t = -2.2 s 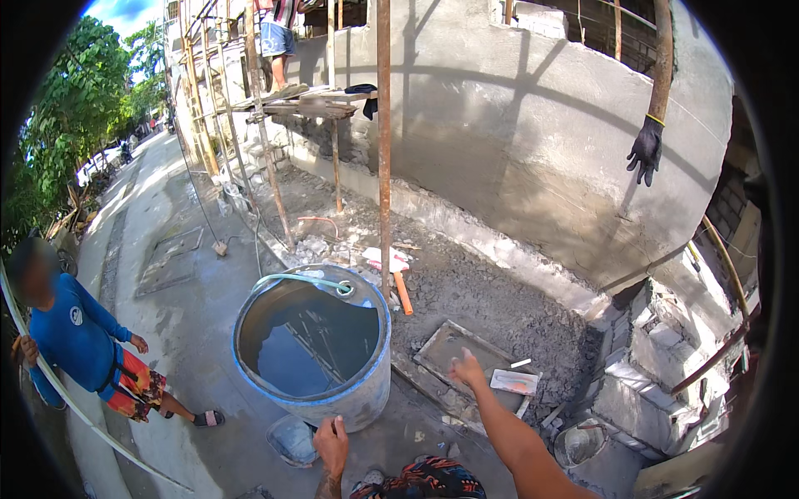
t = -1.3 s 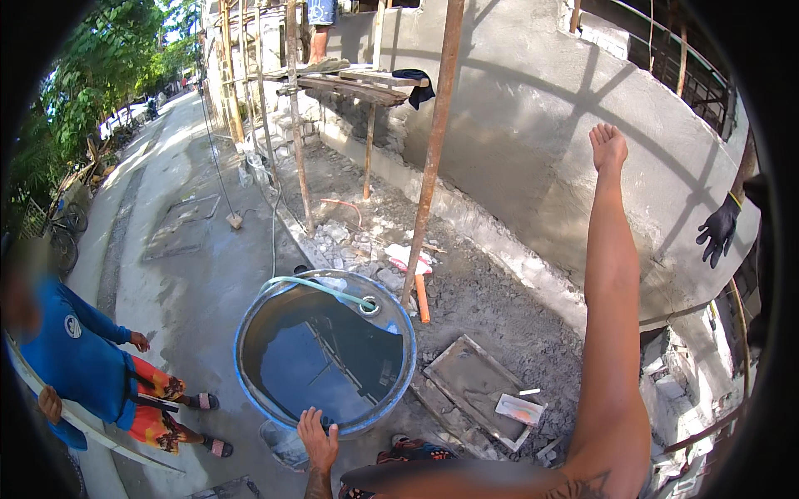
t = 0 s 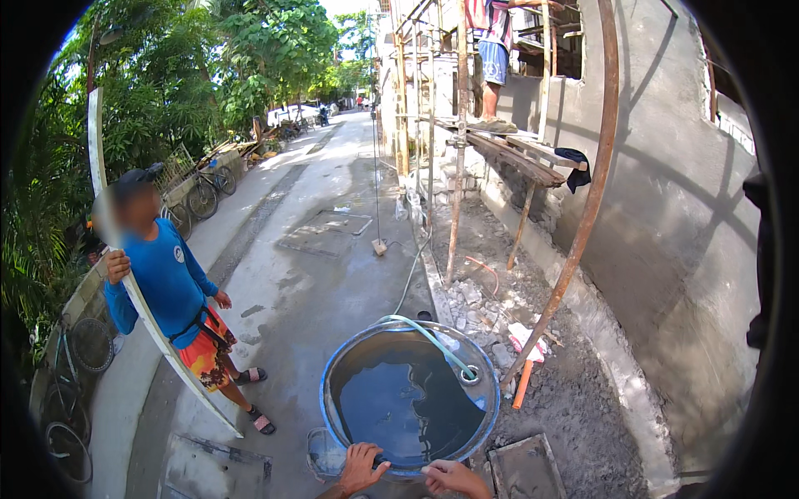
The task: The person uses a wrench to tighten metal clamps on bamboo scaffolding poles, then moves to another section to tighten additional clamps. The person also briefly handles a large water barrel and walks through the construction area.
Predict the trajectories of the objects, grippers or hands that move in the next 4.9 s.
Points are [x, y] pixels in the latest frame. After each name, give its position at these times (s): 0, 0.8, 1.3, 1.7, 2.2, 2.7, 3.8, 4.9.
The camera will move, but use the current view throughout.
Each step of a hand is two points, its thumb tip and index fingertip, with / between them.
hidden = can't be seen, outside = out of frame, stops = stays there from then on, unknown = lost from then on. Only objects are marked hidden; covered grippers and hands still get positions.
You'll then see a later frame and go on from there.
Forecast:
left hand: [390, 465]/[383, 452] [437, 498]/[448, 490] [445, 491]/[453, 484] [408, 478]/[414, 468] [369, 472]/[372, 460] [326, 477]/[324, 466] outside [213, 413]/[215, 420]
right hand: [425, 472]/[423, 476] [306, 484]/[323, 487] [301, 485]/[327, 493] [279, 490]/[300, 488] outside [442, 379]/[423, 376] [480, 400]/[478, 403] [313, 453]/[316, 461]

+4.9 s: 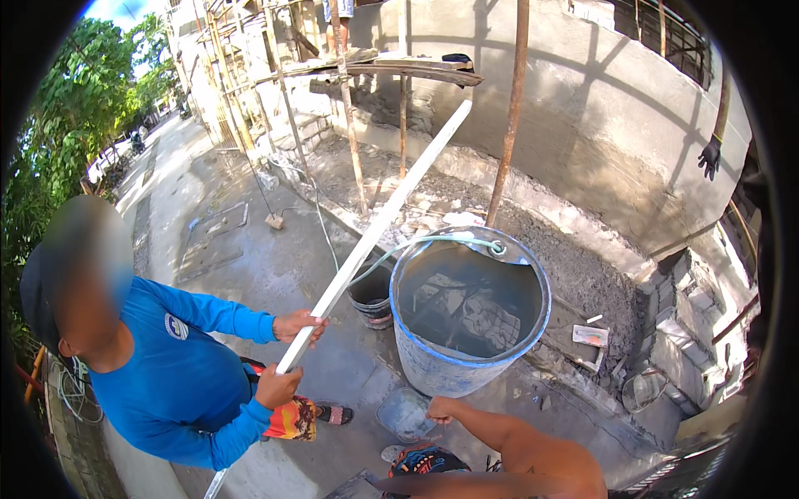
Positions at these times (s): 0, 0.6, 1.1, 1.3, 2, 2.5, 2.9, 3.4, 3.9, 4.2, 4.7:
left hand: [310, 483]/[317, 486] [278, 442]/[285, 448] [300, 487]/[303, 489] [294, 488]/[299, 492] outside [274, 495]/[275, 497] [249, 474]/[250, 476] [225, 451]/[226, 453] [177, 417]/[180, 421] [173, 415]/[174, 421] [151, 354]/[152, 359]
right hand: [425, 419]/[432, 422] [435, 430]/[444, 432] [410, 488]/[419, 495] [429, 493]/outside outside outside [355, 493]/[362, 498] [341, 483]/[346, 487] [260, 399]/[262, 405] [165, 312]/[173, 321] [216, 313]/[222, 323]

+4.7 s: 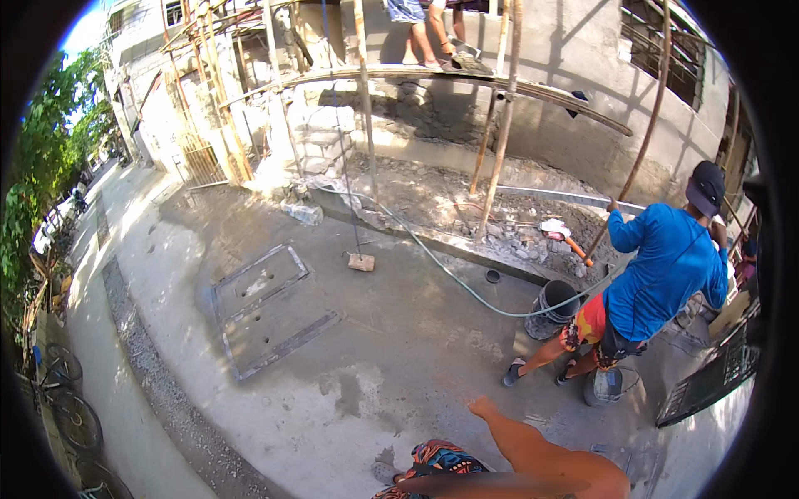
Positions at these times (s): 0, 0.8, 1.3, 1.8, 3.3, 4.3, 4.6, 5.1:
rusty metal barred gate: [200, 157] [200, 157] [200, 157] [200, 157] [200, 157] [193, 142] [186, 143] [176, 168]
left hand: outside [229, 437]/[230, 443] [179, 357]/[182, 364] [146, 306]/[144, 312] [139, 243]/[139, 246] [139, 200]/[138, 203] [153, 185]/[151, 188] [171, 164]/[170, 166]
right hand: [465, 401]/[473, 406] [264, 299]/[270, 304] [251, 285]/[259, 288] [216, 289]/[222, 291] [146, 175]/[148, 178] [165, 123]/[168, 124] [159, 128]/[161, 129] [133, 152]/[138, 152]

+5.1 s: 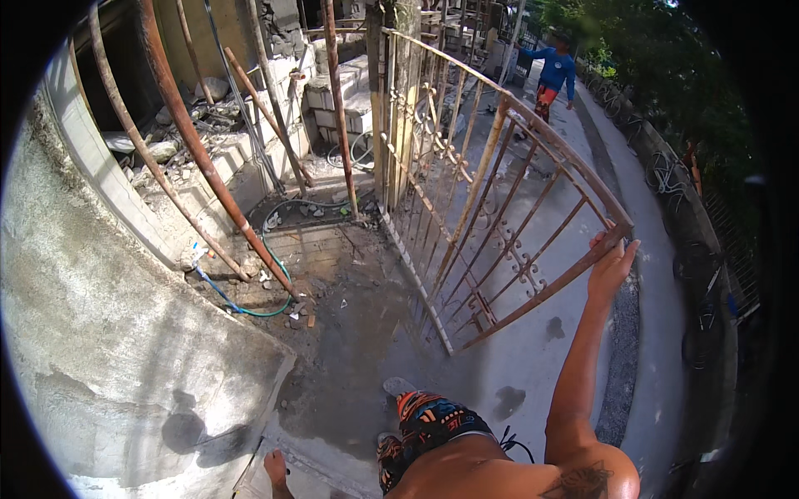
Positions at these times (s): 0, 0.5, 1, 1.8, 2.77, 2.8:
rusty metal barred gate: [464, 212] [487, 218] [495, 233] [426, 127] stops
left hand: [278, 445]/[281, 455] [339, 352]/[335, 360] [298, 289]/[295, 301] [274, 151]/[274, 159] [239, 77]/[236, 84] [240, 77]/[237, 83]
right hand: [636, 239]/[605, 222] [660, 228]/[645, 224] [621, 278]/[622, 288] [331, 55]/[352, 47] [341, 67]/[355, 68] [341, 65]/[354, 66]

